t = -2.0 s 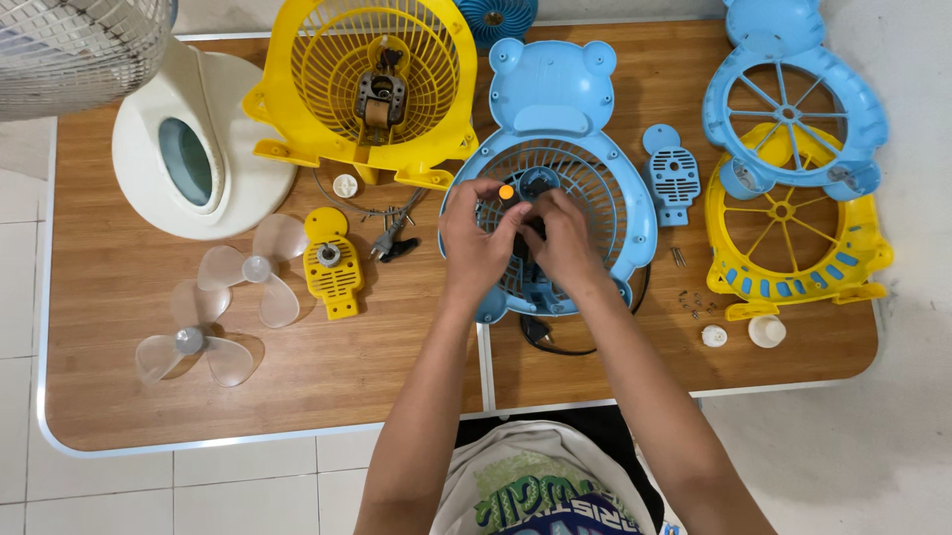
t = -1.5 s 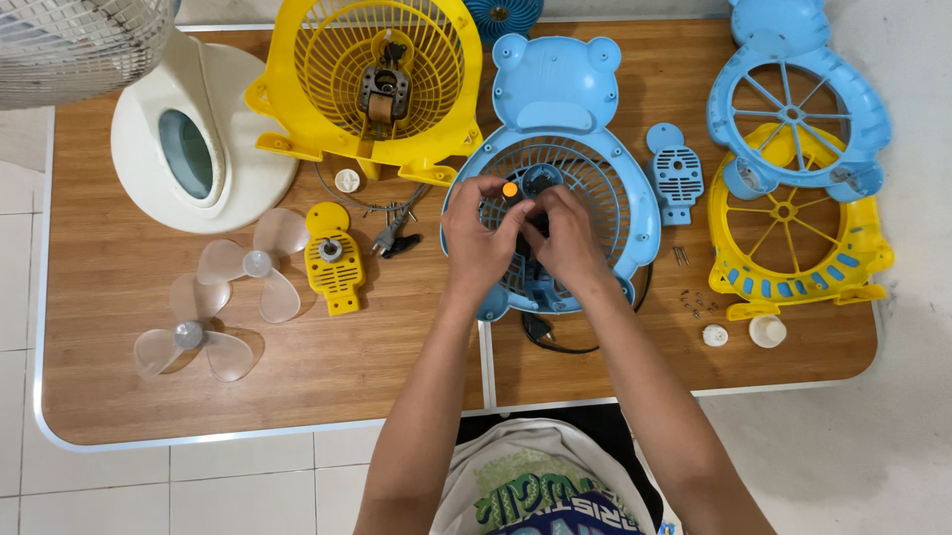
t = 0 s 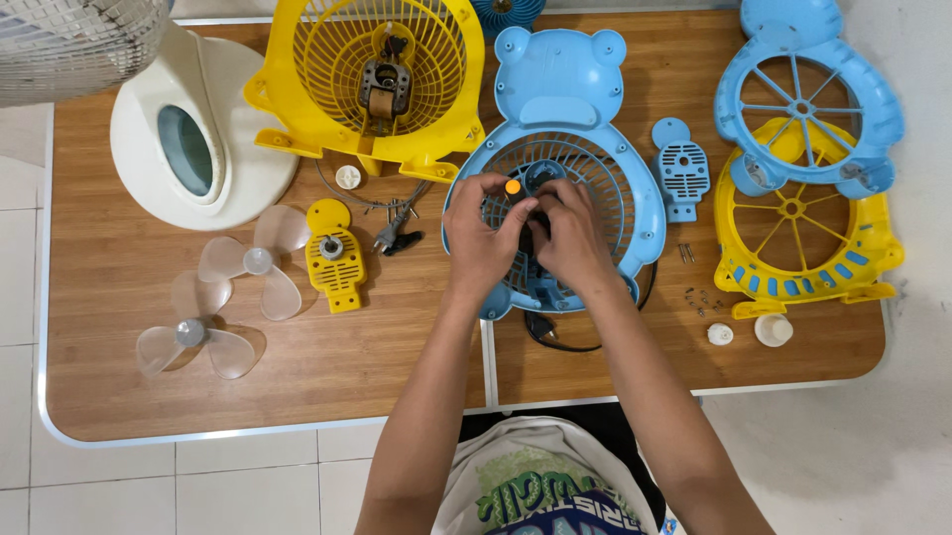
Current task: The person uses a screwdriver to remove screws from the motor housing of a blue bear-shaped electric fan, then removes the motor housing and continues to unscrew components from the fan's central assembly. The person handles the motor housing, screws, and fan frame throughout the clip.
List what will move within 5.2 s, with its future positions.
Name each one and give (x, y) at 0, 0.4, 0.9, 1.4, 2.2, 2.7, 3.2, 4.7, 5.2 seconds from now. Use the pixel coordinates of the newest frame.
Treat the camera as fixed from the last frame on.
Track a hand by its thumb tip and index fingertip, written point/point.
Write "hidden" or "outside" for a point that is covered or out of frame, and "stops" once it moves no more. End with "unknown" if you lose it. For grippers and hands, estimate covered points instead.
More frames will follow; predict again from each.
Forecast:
black and orange screwdriver: (516, 193) (517, 195) (516, 194) (514, 195) (514, 196) (508, 196) (515, 196) (681, 213) (590, 184)
left hand: (534, 200)/(506, 181) (534, 200)/(506, 182) (533, 199)/(507, 181) (531, 199)/(503, 183) (530, 200)/(504, 182) (525, 197)/(498, 181) (528, 200)/(504, 182) (694, 222)/(678, 195) (591, 195)/(595, 163)
right hand: (533, 224)/(534, 207) (533, 222)/(533, 209) (531, 226)/(534, 213) (527, 229)/(532, 204) (529, 231)/(533, 205) (533, 216)/(533, 208) (570, 222)/(571, 212) (673, 249)/(687, 246) (642, 215)/(646, 197)

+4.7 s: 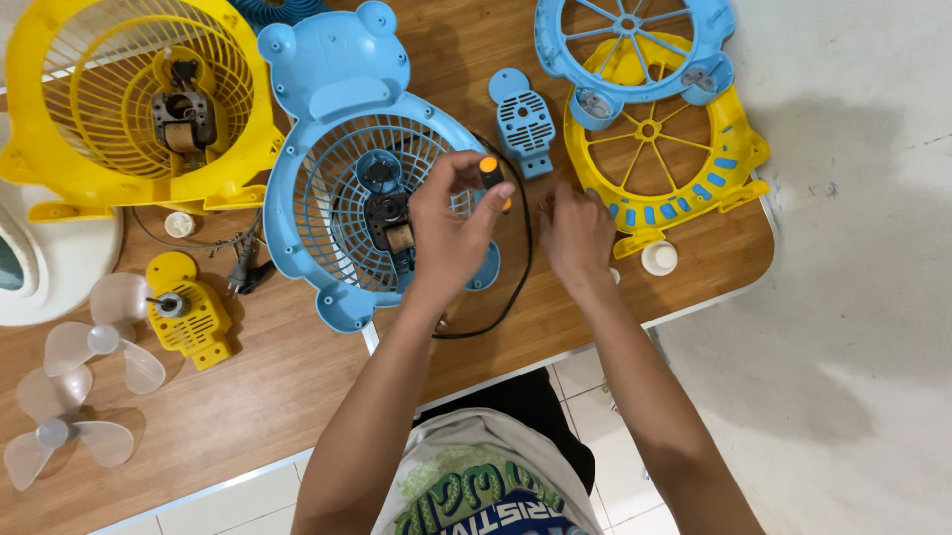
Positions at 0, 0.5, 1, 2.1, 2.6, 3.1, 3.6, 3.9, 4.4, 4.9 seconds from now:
black and orange screwdriver: (494, 180) (396, 173) (391, 185) (389, 185) (395, 189) (396, 190) (403, 191) (406, 195) (400, 191) (398, 199)
left hand: (510, 186)/(485, 162) (404, 183)/(391, 149) (400, 195)/(387, 162) (394, 196)/(396, 158) (391, 194)/(403, 168) (393, 192)/(403, 169) (395, 195)/(407, 174) (422, 206)/(404, 179) (396, 198)/(397, 160) (422, 206)/(389, 187)
right hand: (542, 211)/(555, 204) (466, 190)/(462, 171) (406, 196)/(412, 184) (409, 199)/(408, 182) (421, 209)/(419, 189) (416, 207)/(413, 190) (427, 206)/(420, 192) (437, 211)/(423, 193) (433, 207)/(418, 185) (426, 211)/(416, 192)

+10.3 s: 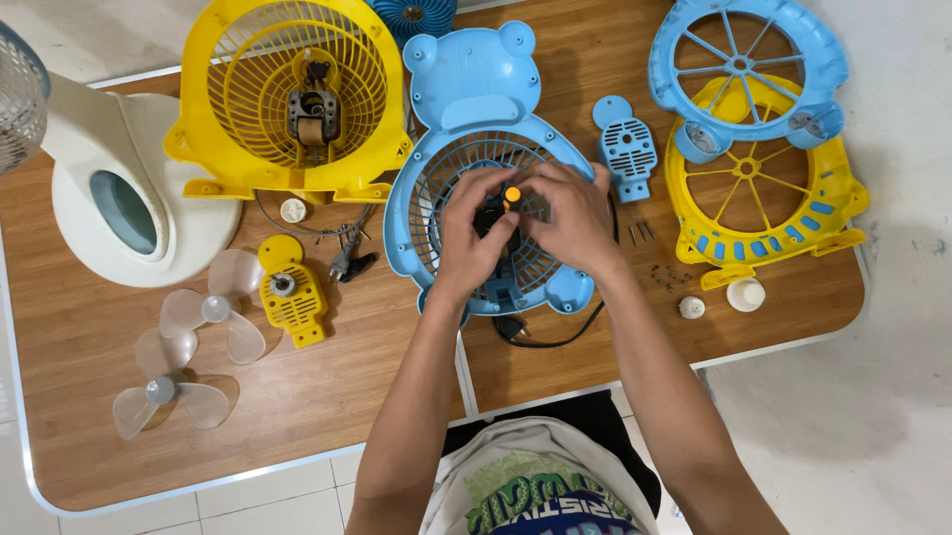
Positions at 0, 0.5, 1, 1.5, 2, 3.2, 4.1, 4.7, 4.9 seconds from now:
black and orange screwdriver: (512, 199) (512, 207) (518, 198) (517, 201) (514, 199) (484, 184) (487, 219) stops
left hand: (512, 220)/(513, 176) (530, 219)/(508, 190) (517, 216)/(517, 186) (509, 220)/(517, 174) (516, 214)/(512, 187) (492, 198)/(482, 177) (465, 223)/(470, 211) (474, 235)/(474, 219) (475, 238)/(474, 221)
right hand: (516, 220)/(516, 197) (520, 223)/(518, 198) (522, 224)/(517, 192) (517, 219)/(516, 195) (522, 228)/(518, 198) (521, 234)/(516, 215) (514, 229)/(524, 220) (519, 224)/(517, 217) (519, 226)/(515, 218)

